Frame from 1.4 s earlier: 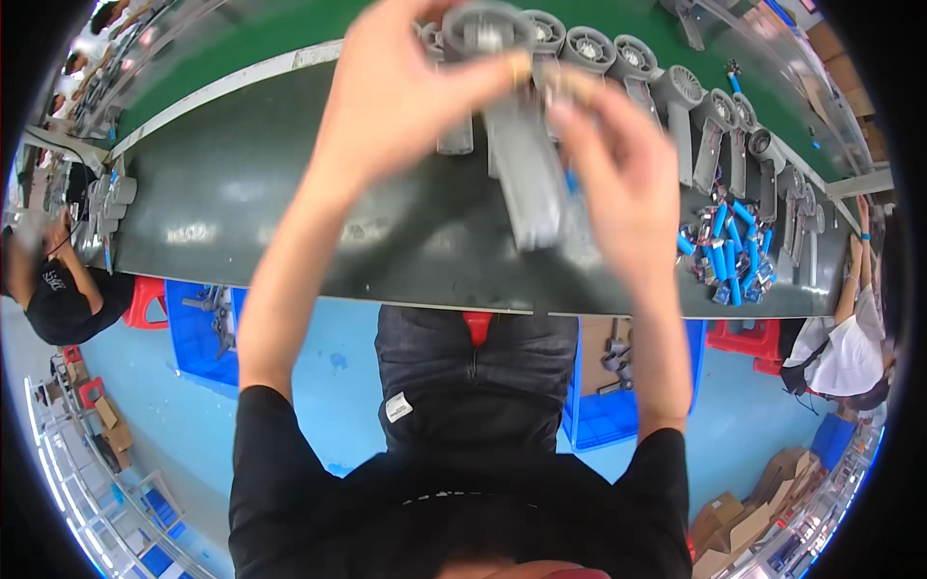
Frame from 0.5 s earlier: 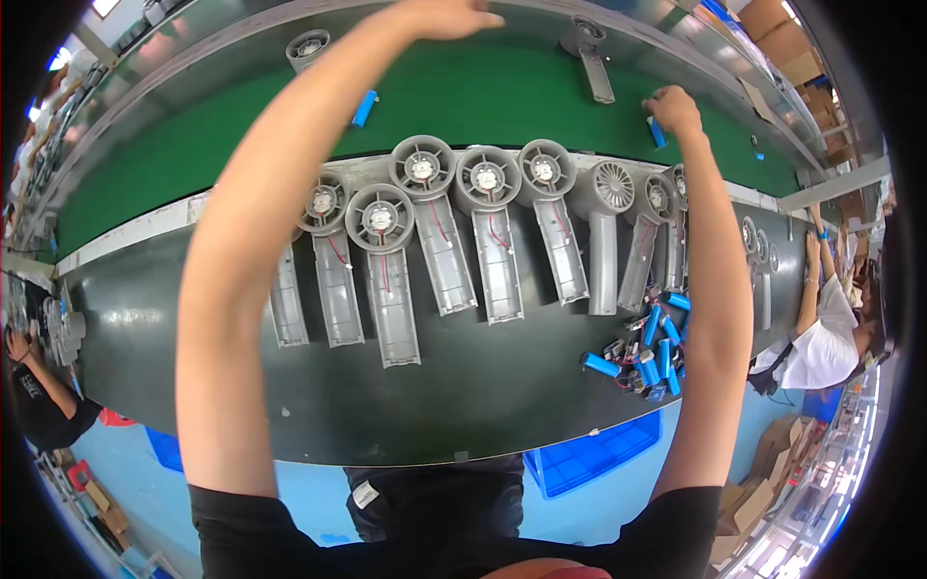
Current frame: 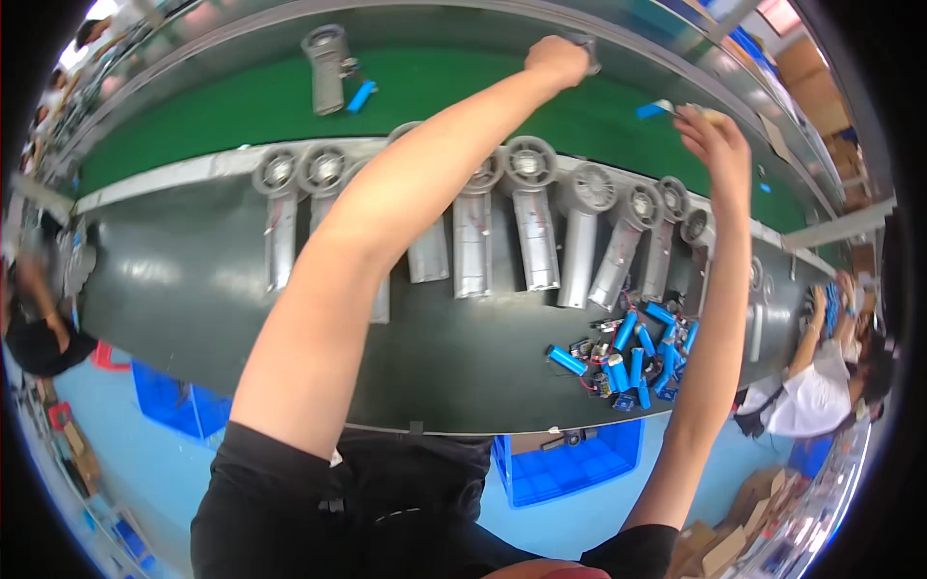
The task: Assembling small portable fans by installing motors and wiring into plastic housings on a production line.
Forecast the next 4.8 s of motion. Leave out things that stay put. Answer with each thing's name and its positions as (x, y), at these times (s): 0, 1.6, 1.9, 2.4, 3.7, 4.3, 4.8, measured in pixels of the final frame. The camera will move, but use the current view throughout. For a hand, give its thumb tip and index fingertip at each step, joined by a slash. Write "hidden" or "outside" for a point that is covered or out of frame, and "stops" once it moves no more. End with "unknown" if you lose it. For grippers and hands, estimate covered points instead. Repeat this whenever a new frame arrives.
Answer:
gray fan housing: (584, 54) (330, 388) (337, 387) (338, 393) (356, 388) (356, 393) (400, 96)
blue battery with circuit board: (653, 110) (396, 444) (403, 395) (405, 395) (396, 394) (393, 385) (442, 146)
left hand: (586, 70)/(577, 81) (362, 409)/(356, 403) (362, 405)/(355, 400) (363, 406)/(358, 400) (368, 403)/(363, 400) (340, 384)/(319, 344) (380, 54)/(368, 8)
right hand: (697, 115)/(694, 115) (378, 404)/(377, 400) (397, 406)/(395, 362) (398, 410)/(397, 376) (388, 394)/(377, 381) (389, 399)/(386, 376) (408, 78)/(401, 76)

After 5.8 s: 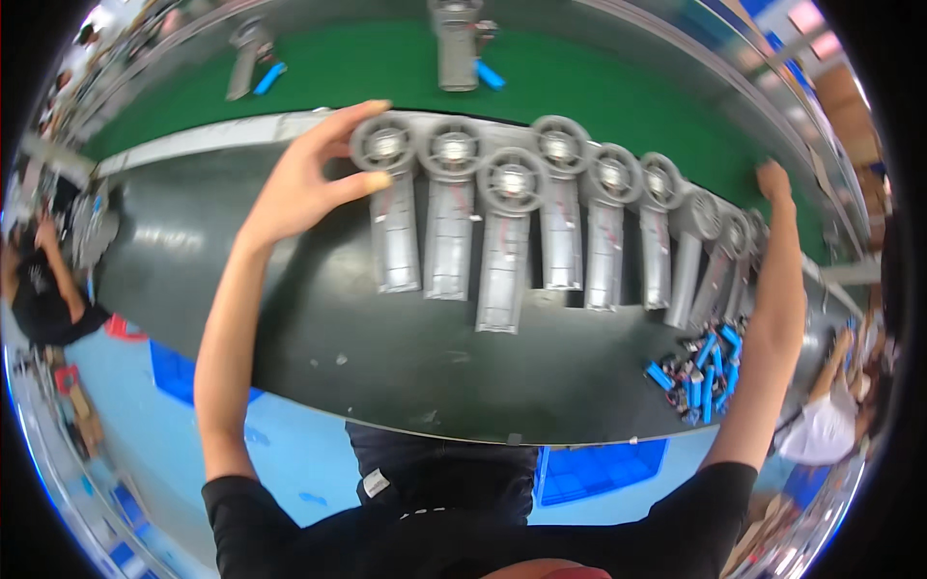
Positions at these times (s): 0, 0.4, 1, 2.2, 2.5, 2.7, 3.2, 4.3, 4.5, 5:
gray fan housing: (391, 200) (357, 306) (397, 350) (409, 354) (409, 353) (410, 357) (416, 352) (416, 353) stops
blue battery with circuit board: (762, 180) (762, 178) (540, 380) (506, 387) (505, 378) (484, 392) (457, 392) (454, 410) (448, 401) (443, 362)
left hand: (368, 187)/(363, 113) (343, 296)/(325, 214) (388, 384)/(383, 372) (416, 364)/(410, 363) (416, 359)/(413, 360) (418, 364)/(414, 363) (423, 364)/(420, 359) stops
right hand: (739, 154)/(742, 157) (759, 150)/(764, 140) (576, 367)/(575, 341) (539, 354)/(530, 329) (527, 346)/(519, 327) (507, 349)/(494, 329) (507, 364)/(489, 351) (456, 357)/(444, 335) (453, 365)/(447, 331) (442, 363)/(443, 340)

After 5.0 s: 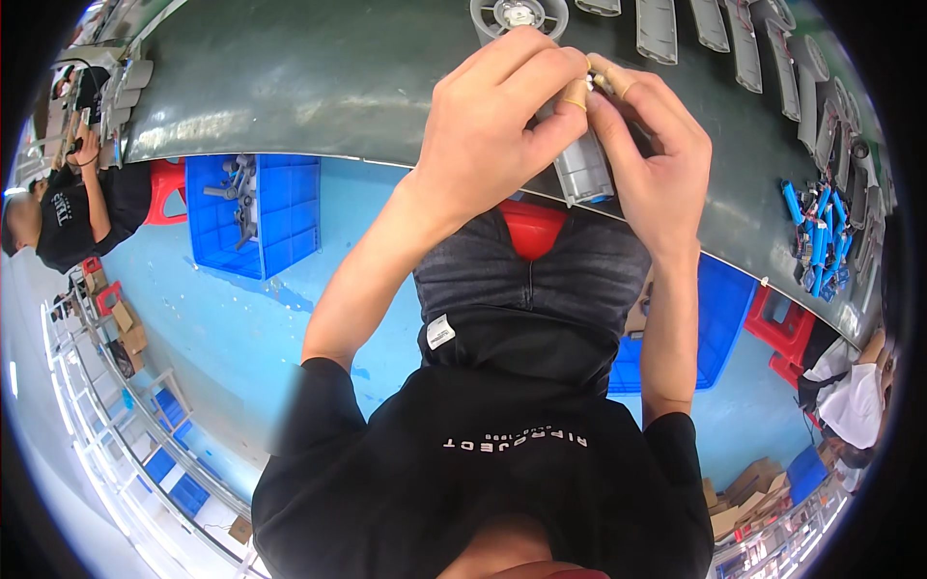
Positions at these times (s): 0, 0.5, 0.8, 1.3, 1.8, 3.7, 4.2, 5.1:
gray fan housing: (553, 98) (554, 102) (556, 105) (563, 107) (566, 107) outside outside outside
blue battery with circuit board: (600, 84) (601, 82) (605, 83) (613, 84) (616, 79) outside hidden hidden
gray fan housing: (597, 6) (597, 6) (597, 6) (597, 6) (597, 6) (597, 6) (597, 6) outside
left hand: (561, 93)/(576, 69) (572, 90)/(581, 70) (571, 90)/(583, 71) (582, 90)/(591, 67) (581, 93)/(590, 69) unknown
right hand: (589, 99)/(594, 67) (593, 96)/(601, 60) (593, 99)/(604, 64) (602, 96)/(610, 64) (606, 92)/(618, 61) unknown

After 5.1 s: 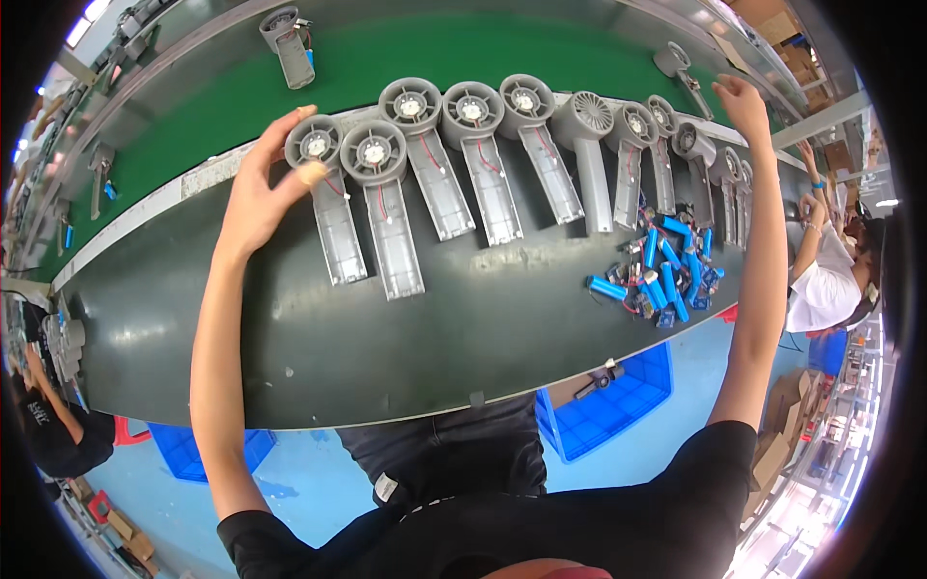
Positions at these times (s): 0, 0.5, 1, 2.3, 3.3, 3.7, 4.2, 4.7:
gray fan housing: (329, 197) (327, 336) (354, 361) (355, 359) stops
blue battery with circuit board: hidden hidden hidden (601, 265) (429, 335) (449, 378) (440, 374) (410, 365)
blue battery with circuit board: (607, 288) (607, 288) (607, 288) (559, 332) (537, 369) stops
left hand: (321, 164)/(310, 111) (321, 304)/(293, 230) (348, 326)/(306, 263) (336, 310)/(313, 264) (377, 343)/(374, 319) (385, 336)/(378, 328) stops
right hand: (713, 85)/(721, 77) (638, 285)/(640, 268) (647, 238)/(661, 216) (612, 276)/(617, 249) (405, 340)/(399, 327) (397, 305)/(398, 324) (414, 325)/(396, 306) (416, 315)/(401, 289)

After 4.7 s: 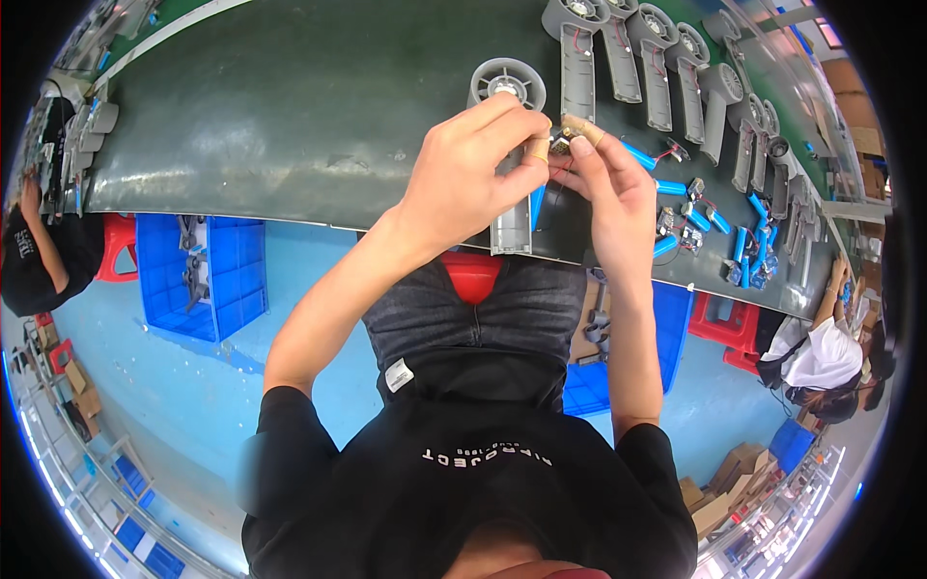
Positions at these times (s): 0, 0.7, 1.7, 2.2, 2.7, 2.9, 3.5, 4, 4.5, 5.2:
gray fan housing: (510, 151) (511, 150) (524, 158) (532, 158) (532, 159) (531, 159) (532, 159) (528, 150) outside hidden
blue battery with circuit board: (539, 200) (536, 214) (569, 147) (577, 145) (579, 143) (577, 144) (572, 144) (559, 137) outside hidden
left hand: (534, 157)/(537, 138) (538, 153)/(543, 138) (546, 153)/(554, 135) (554, 153)/(564, 136) (553, 152)/(564, 134) (551, 151)/(563, 134) (552, 153)/(561, 135) (525, 121)/(508, 44) outside (591, 43)/outside
right hand: (578, 143)/(560, 122) (554, 158)/(561, 121) (559, 155)/(570, 129) (569, 156)/(582, 134) (571, 156)/(581, 131) (570, 156)/(579, 131) (567, 157)/(575, 129) (553, 146)/(561, 115) outside (696, 130)/(691, 123)

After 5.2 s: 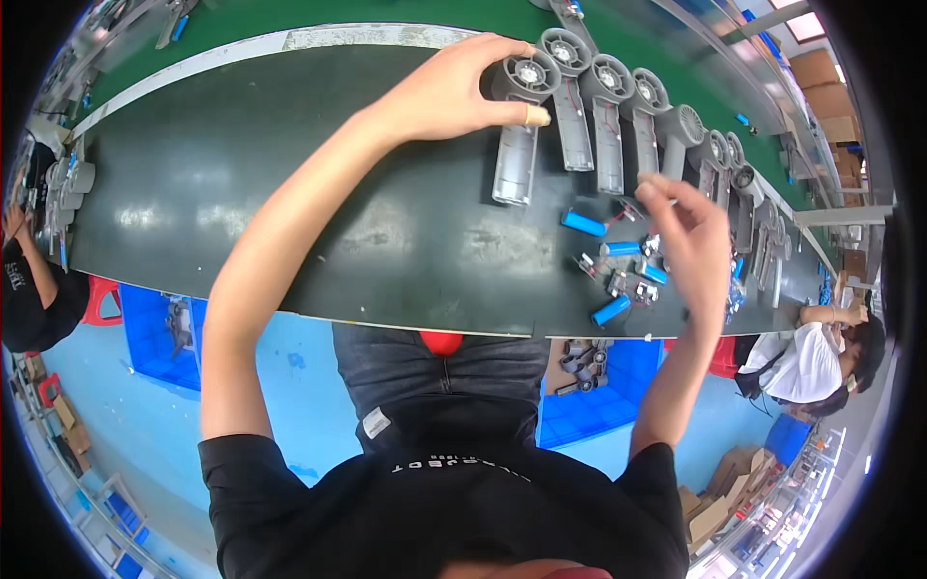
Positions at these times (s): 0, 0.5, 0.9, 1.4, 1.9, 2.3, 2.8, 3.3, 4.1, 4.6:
gray fan housing: (519, 126) (522, 138) (445, 260) (438, 266) (441, 261) (441, 259) (449, 259) (457, 258) (465, 260) (471, 259)
blue battery with circuit board: (588, 223) (592, 225) (576, 319) (500, 299) (496, 287) (494, 279) (502, 304) (507, 286) (510, 234) (511, 234)
left hand: (538, 112)/(526, 55) (528, 102)/(501, 55) (472, 202)/(459, 123) (461, 252)/(481, 210) (473, 239)/(477, 223) (473, 238)/(475, 221) (477, 237)/(479, 225) (483, 241)/(486, 230) (494, 235)/(498, 224) (496, 235)/(503, 226)
right hand: (648, 190)/(645, 179) (642, 216)/(646, 202) (630, 260)/(626, 242) (533, 246)/(523, 236) (504, 226)/(500, 225) (540, 256)/(540, 209) (511, 243)/(511, 206) (502, 235)/(510, 210) (512, 241)/(513, 214) (510, 241)/(513, 218)

